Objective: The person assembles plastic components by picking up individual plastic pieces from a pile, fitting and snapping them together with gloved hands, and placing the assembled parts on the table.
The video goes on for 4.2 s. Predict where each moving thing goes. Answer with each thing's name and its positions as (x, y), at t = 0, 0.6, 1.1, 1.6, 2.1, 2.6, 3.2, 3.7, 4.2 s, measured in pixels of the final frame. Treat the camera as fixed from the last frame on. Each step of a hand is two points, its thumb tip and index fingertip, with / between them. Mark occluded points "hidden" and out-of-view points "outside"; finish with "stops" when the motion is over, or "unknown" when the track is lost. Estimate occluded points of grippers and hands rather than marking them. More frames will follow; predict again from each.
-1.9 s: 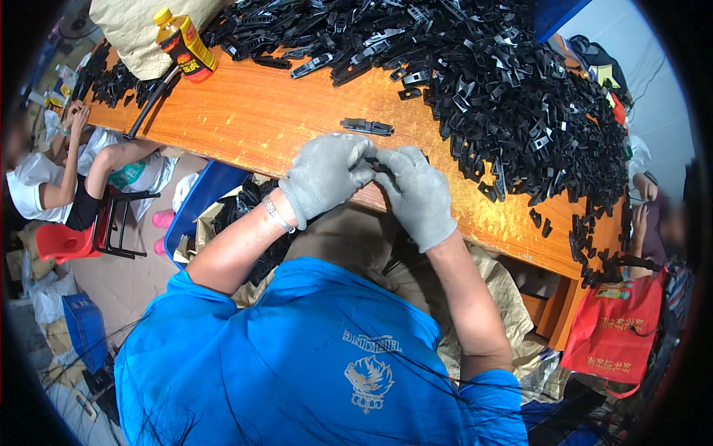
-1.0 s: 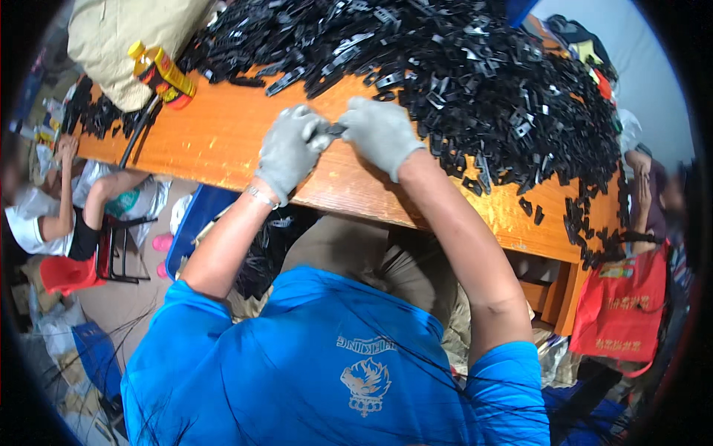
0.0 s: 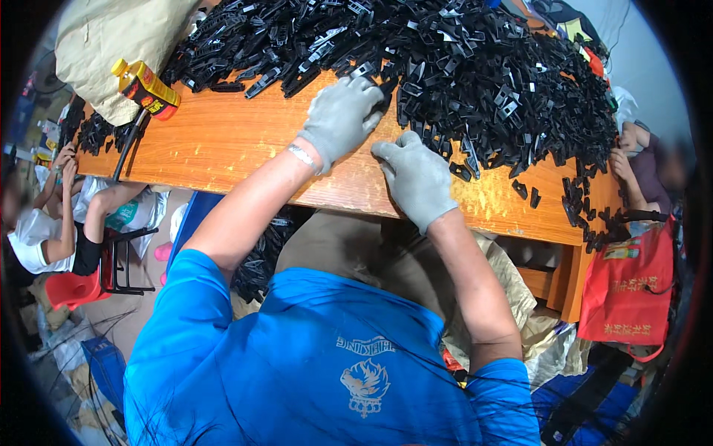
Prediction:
long black plastic clip: (383, 97) (353, 118) (323, 132) (326, 155) (318, 157) (274, 176) hidden hidden hidden
long black plastic clip: hidden hidden hidden hidden hidden hidden hidden (352, 130) (323, 140)
small black plastic cap: hidden (369, 134) (373, 135) (374, 143) (335, 152) hidden hidden hidden hidden
left hand: (380, 113)/(376, 101) (340, 124)/(332, 119) (324, 162)/(331, 143) (311, 148)/(321, 138) (307, 164)/(305, 152) (257, 183)/(260, 173) (388, 104)/(398, 97) (344, 140)/(335, 131) (316, 149)/(313, 138)
right hand: (383, 165)/(379, 153) (390, 159)/(389, 156) (374, 144)/(377, 134) (376, 150)/(381, 138) (340, 161)/(341, 146) (312, 176)/(309, 167) (389, 156)/(383, 149) (378, 165)/(382, 153) (375, 163)/(378, 155)

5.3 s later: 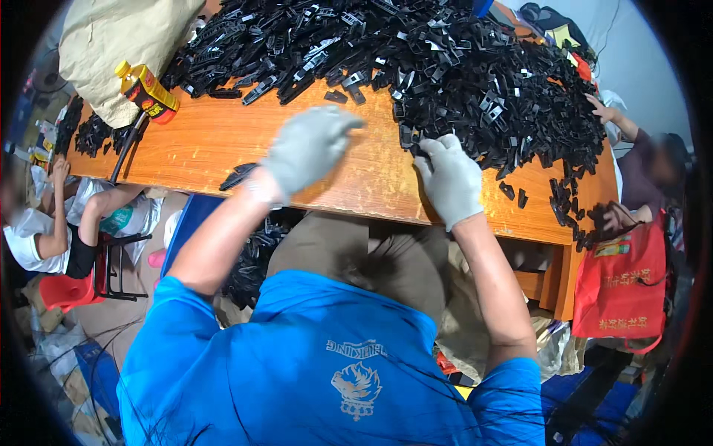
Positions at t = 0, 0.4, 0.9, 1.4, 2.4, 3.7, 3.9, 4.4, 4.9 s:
long black plastic clip: hidden (378, 131) (327, 143) (325, 143) (312, 149) stops
long black plastic clip: hidden hidden hidden hidden hidden hidden hidden (344, 121) (330, 142)
left hand: (343, 140)/(357, 123) (368, 145)/(364, 137) (318, 152)/(322, 131) (311, 154)/(309, 140) (297, 151)/(301, 142) (455, 169)/(454, 166) (454, 167)/(458, 166) (349, 123)/(343, 113) (316, 142)/(313, 130)
right hand: (417, 159)/(423, 151) (409, 168)/(415, 163) (391, 160)/(388, 158) (363, 164)/(362, 150) (333, 159)/(330, 148) (367, 198)/(372, 201) (368, 192)/(372, 194) (395, 175)/(393, 167) (379, 125)/(370, 119)

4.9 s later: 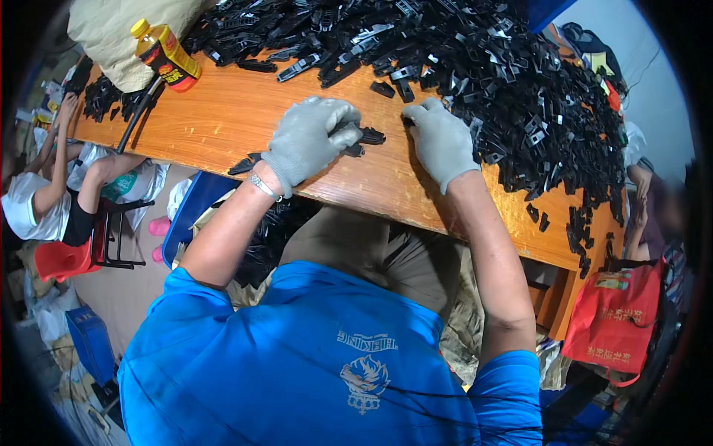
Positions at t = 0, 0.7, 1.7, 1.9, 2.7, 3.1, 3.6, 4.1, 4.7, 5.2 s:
long black plastic clip: (367, 136) (353, 134) (355, 130) (351, 144) (348, 160) stops
long black plastic clip: hidden hidden hidden hidden (348, 108) (341, 115) (334, 113) (335, 104) (331, 139) (331, 139)
long black plastic clip: hidden hidden hidden hidden hidden hidden hidden hidden (351, 67) (352, 101)
small black plastic cap: (408, 120) (386, 154) hidden hidden hidden hidden hidden hidden hidden hidden
small black plastic cap: hidden hidden hidden hidden (380, 119) (384, 114) (364, 106) hidden hidden hidden
left hand: (352, 135)/(350, 121) (334, 130)/(333, 113) (348, 133)/(339, 131) (343, 148)/(341, 136) (338, 111)/(336, 105) (341, 118)/(340, 103) (334, 120)/(329, 112) (333, 123)/(329, 118) (346, 76)/(340, 69) (332, 94)/(344, 82)
right hand: (419, 125)/(410, 117) (393, 159)/(396, 152) (369, 139)/(377, 134) (365, 150)/(374, 144) (385, 122)/(383, 120) (382, 122)/(384, 114) (365, 115)/(365, 101) (347, 120)/(350, 115) (396, 94)/(405, 85) (396, 108)/(387, 94)

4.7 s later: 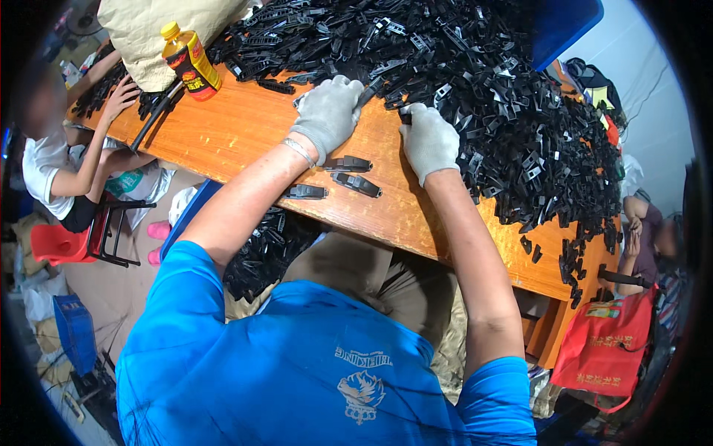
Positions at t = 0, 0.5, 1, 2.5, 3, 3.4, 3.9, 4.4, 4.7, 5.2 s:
long black plastic clip: (364, 97) (363, 132) (373, 136) (348, 163) stops
long black plastic clip: hidden hidden hidden (316, 109) (343, 128) (354, 133) (350, 136) (353, 133) (358, 148) (351, 156)
long black plastic clip: hidden hidden hidden (370, 110) (370, 110) (370, 110) (370, 110) (370, 110) (370, 110) (364, 129)
small black plastic cap: hidden hidden hidden (403, 114) (396, 122) (386, 150) (390, 146) hidden hidden hidden
left hand: (359, 105)/(354, 98) (345, 122)/(357, 111) (361, 133)/(367, 123) (312, 125)/(309, 106) (342, 130)/(338, 124) (344, 130)/(354, 118) (342, 142)/(343, 130) (352, 144)/(352, 135) (344, 145)/(349, 138) (353, 131)/(350, 124)
right hand: (404, 126)/(413, 118) (403, 140)/(396, 126) (393, 150)/(393, 142) (409, 118)/(406, 106) (403, 123)/(414, 111) (389, 137)/(393, 153) (391, 155)/(394, 146) (363, 145)/(366, 135) (374, 142)/(381, 138) (388, 142)/(388, 133)

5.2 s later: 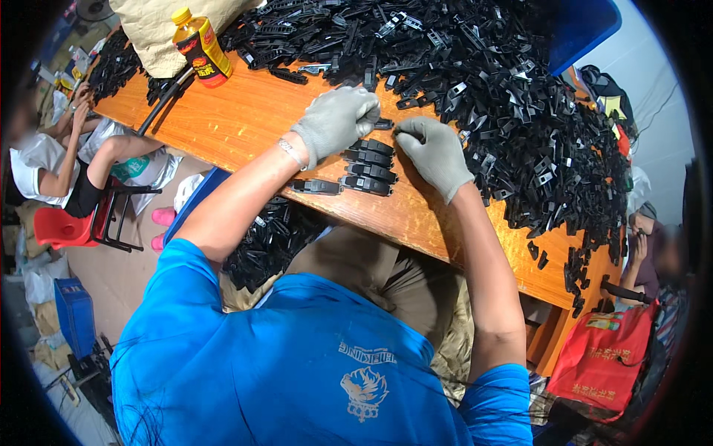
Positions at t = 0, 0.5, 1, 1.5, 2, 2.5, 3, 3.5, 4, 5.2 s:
long black plastic clip: (379, 124) (381, 125) (372, 125) (367, 139) (369, 145) (369, 145) (369, 145) (369, 145) (369, 145) hidden
long black plastic clip: hidden hidden hidden hidden (357, 88) (378, 114) (381, 124) (378, 123) (380, 133) hidden
small black plastic cap: hidden hidden hidden hidden (406, 108) (401, 127) (403, 134) (395, 121) hidden hidden
left hand: (367, 126)/(365, 118) (382, 117)/(384, 115) (357, 128)/(355, 118) (354, 135)/(358, 124) (350, 100)/(347, 87) (361, 107)/(368, 100) (364, 122)/(364, 110) (366, 125)/(365, 116) (366, 135)/(372, 123) (403, 136)/(410, 115)
right hand: (402, 139)/(403, 129) (389, 129)/(395, 115) (393, 132)/(394, 121) (380, 142)/(381, 135) (410, 113)/(406, 105) (392, 137)/(406, 140) (401, 140)/(408, 131) (396, 129)/(401, 118) (396, 134)/(395, 126) (439, 155)/(444, 147)

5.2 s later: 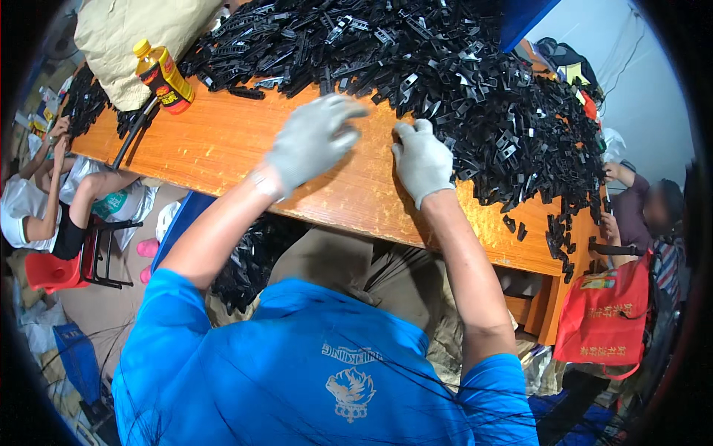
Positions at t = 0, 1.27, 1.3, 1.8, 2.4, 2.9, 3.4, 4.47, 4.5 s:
long black plastic clip: hidden hidden hidden (346, 154) (355, 192) (335, 175) (334, 173) (328, 177) (327, 176)
long black plastic clip: hidden hidden hidden (351, 138) (327, 147) stops
small black plastic cap: hidden hidden hidden hidden hidden (349, 122) (365, 129) (343, 173) (343, 173)
left hand: (356, 133)/(361, 111) (364, 114)/(364, 100) (364, 113)/(365, 98) (329, 154)/(328, 141) (348, 194)/(349, 179) (325, 179)/(322, 170) (324, 182)/(319, 170) (318, 184)/(314, 173) (318, 184)/(314, 174)
right hand: (397, 145)/(401, 137) (389, 142)/(391, 130) (390, 140)/(392, 128) (392, 146)/(391, 139) (364, 133)/(358, 126) (351, 125)/(352, 119) (358, 141)/(367, 127) (343, 182)/(345, 174) (340, 182)/(342, 174)

